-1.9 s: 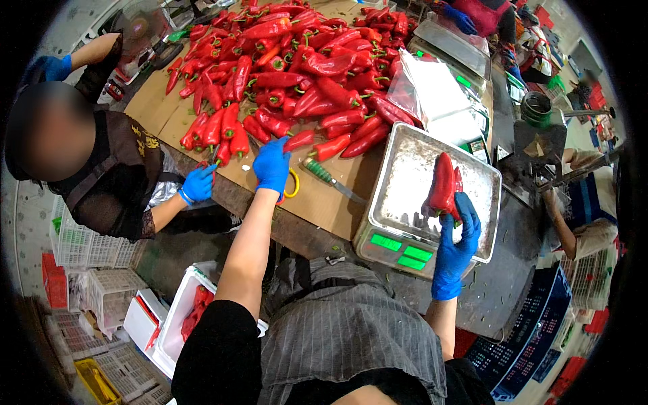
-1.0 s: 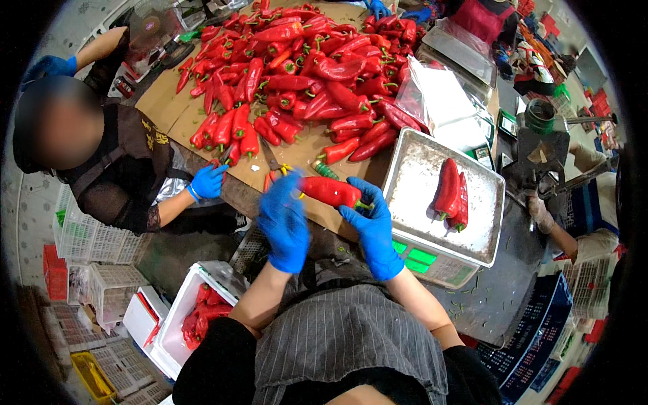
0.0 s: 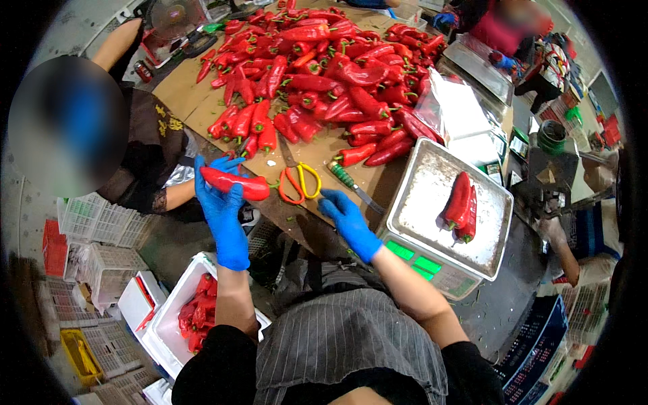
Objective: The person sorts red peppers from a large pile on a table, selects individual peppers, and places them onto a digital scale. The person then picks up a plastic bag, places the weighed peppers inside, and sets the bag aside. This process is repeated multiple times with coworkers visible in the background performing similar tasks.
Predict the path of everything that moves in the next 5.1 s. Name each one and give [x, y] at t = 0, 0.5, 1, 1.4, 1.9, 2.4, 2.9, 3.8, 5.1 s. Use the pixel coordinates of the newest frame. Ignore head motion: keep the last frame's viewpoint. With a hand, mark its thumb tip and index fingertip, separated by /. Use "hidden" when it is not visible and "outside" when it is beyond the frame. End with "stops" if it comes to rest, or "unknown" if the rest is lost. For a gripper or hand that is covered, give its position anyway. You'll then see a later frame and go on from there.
red pepper: [237, 184] [253, 192] [269, 182] [262, 182] [313, 195] [372, 212] [397, 229] [459, 201] [459, 201]
scissors with orange and yellow handles: [293, 170] [305, 202] [326, 225] [322, 215] [322, 192] stops
left hand: [245, 182]/[210, 161] [234, 192]/[237, 182] [255, 184]/[248, 172] [255, 183]/[237, 173] [308, 186]/[292, 167] [395, 235]/[353, 155] [335, 185]/[352, 186] [304, 174]/[320, 175] [345, 202]/[343, 206]
right hand: [325, 202]/[322, 192] [317, 218]/[321, 214] [324, 246]/[330, 233] [314, 224]/[320, 229] [333, 225]/[344, 184] [396, 240]/[381, 212] [412, 255]/[419, 223] [505, 244]/[511, 233] [494, 161]/[495, 149]

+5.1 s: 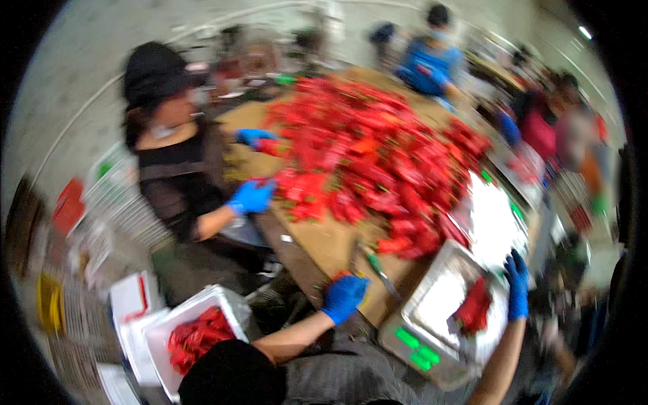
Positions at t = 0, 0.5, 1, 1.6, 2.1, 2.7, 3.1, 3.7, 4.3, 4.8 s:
clear plastic bag with green label: hidden hidden [487, 218] [497, 221] [511, 181] [527, 175] [411, 259] [348, 274] [348, 267] [359, 308]
left hand: [365, 285]/[363, 289] [361, 291]/[362, 285] [363, 289]/[365, 284] [363, 290]/[365, 284] [363, 289]/[366, 283] [362, 284]/[364, 279] [394, 317]/[367, 253] [316, 251]/[333, 239] [365, 317]/[364, 291] [364, 321]/[370, 296]
right hand: [508, 262]/[511, 251] [477, 237]/[488, 227] [488, 238]/[491, 239] [520, 218]/[523, 214] [525, 216]/[525, 208] [529, 222]/[523, 196] [379, 300]/[371, 278] [378, 318]/[359, 310] [368, 313]/[363, 307] [367, 309]/[364, 304]

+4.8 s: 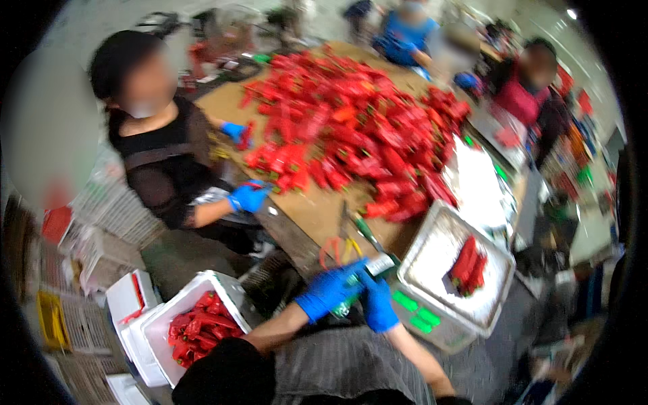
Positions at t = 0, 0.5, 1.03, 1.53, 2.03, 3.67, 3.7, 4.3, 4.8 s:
pair of red peppers: [476, 272] [476, 272] [476, 272] [476, 272] [476, 272] [476, 272] [476, 272] [476, 271] [492, 279]
clear plastic bag with green label: [354, 273] [357, 276] [357, 284] [299, 215] [311, 232] [253, 158] [253, 150] [337, 203] [368, 205]
left hand: [360, 286]/[364, 261] [352, 273]/[358, 258] [358, 293]/[357, 260] [294, 220]/[303, 210] [288, 232]/[304, 214] [256, 171]/[266, 161] [251, 162]/[264, 152] [334, 196]/[342, 195] [361, 235]/[371, 216]
right hand: [363, 273]/[359, 269] [360, 272]/[358, 277] [365, 272]/[365, 276] [367, 285]/[380, 255] [323, 259]/[344, 228] [385, 300]/[393, 283] [402, 300]/[417, 280] [457, 286]/[483, 266] [474, 299]/[506, 284]

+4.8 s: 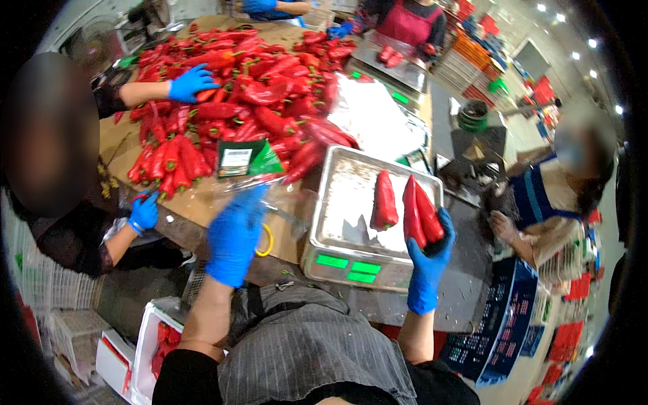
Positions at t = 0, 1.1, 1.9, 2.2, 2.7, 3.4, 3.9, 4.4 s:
red pepper: [385, 199] [385, 199] [385, 199] [385, 199] [385, 199] [385, 199] [384, 197] [304, 279]
pair of red peppers: [420, 214] hidden [257, 220] [235, 220] [264, 207] [239, 213] [252, 217] [249, 216]
clear plastic bag with green label: [253, 177] [224, 197] [240, 191] [206, 207] [251, 202] [247, 209] [254, 215] [253, 215]
left hand: [257, 211]/[260, 188] [311, 228]/[285, 197] [293, 259]/[294, 233] [274, 253]/[271, 226] [340, 277]/[344, 254] [294, 265]/[299, 242] [287, 257]/[293, 237] [281, 251]/[286, 234]
right hand: [407, 240]/[439, 214] [276, 244]/[267, 214] [277, 246]/[283, 213] [261, 257]/[265, 222] [278, 225]/[284, 192] [247, 227]/[250, 202] [377, 223]/[401, 193] [327, 296]/[320, 273]

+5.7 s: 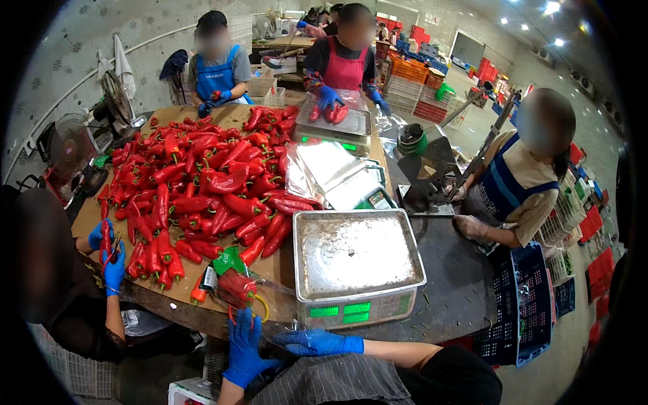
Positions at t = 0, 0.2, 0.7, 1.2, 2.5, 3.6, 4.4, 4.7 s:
red pepper: [239, 287] [240, 282] [254, 321] hidden [294, 250] hidden hidden hidden
pair of red peppers: [232, 293] [232, 285] [249, 329] hidden [266, 255] hidden hidden hidden
clear plastic bag with green label: [241, 292] [248, 291] [243, 317] [251, 338] [302, 230] hidden hidden hidden
orange-red pepper: [200, 290] [200, 290] [200, 290] [200, 290] [200, 290] [200, 290] [206, 279] [209, 278]
left hand: [281, 355]/[260, 318] [268, 310]/[260, 288] [218, 309]/[225, 296] [251, 331]/[250, 305] [241, 303]/[226, 290] [250, 308]/[240, 295] [212, 283]/[195, 266] [218, 278]/[200, 262]
right hand: [288, 351]/[273, 337] [284, 350]/[267, 336] [273, 334]/[274, 263] [249, 359]/[237, 319] [293, 239]/[284, 221] [307, 196]/[307, 177] [316, 331]/[306, 322] [314, 318]/[305, 308]

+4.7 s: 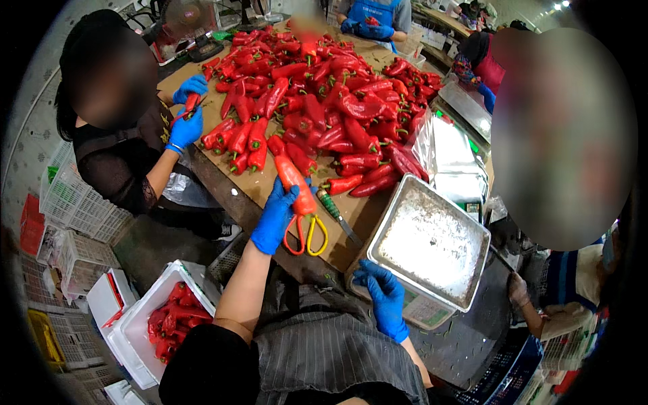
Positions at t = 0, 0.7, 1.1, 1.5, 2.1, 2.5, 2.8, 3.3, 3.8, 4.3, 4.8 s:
orange-red pepper: [295, 185] [344, 231] [348, 230] [348, 236] [440, 224] [433, 238] stops
left hand: [299, 190]/[288, 166] [334, 222]/[350, 217] [366, 246]/[326, 188] [363, 243]/[335, 194] [327, 216]/[335, 214] [337, 217]/[341, 215] [307, 179]/[302, 170] [290, 164]/[288, 144] [273, 165]/[267, 135] [274, 163]/[255, 138] [270, 163]/[258, 139]
right hand: [367, 281]/[365, 266] [341, 255]/[357, 224] [349, 267]/[361, 239] [361, 270]/[355, 252] [441, 254]/[453, 236] [448, 263]/[457, 250] [449, 265]/[457, 250] [444, 265]/[451, 251] [437, 263]/[444, 246] [432, 266]/[437, 251] [423, 265]/[430, 248]

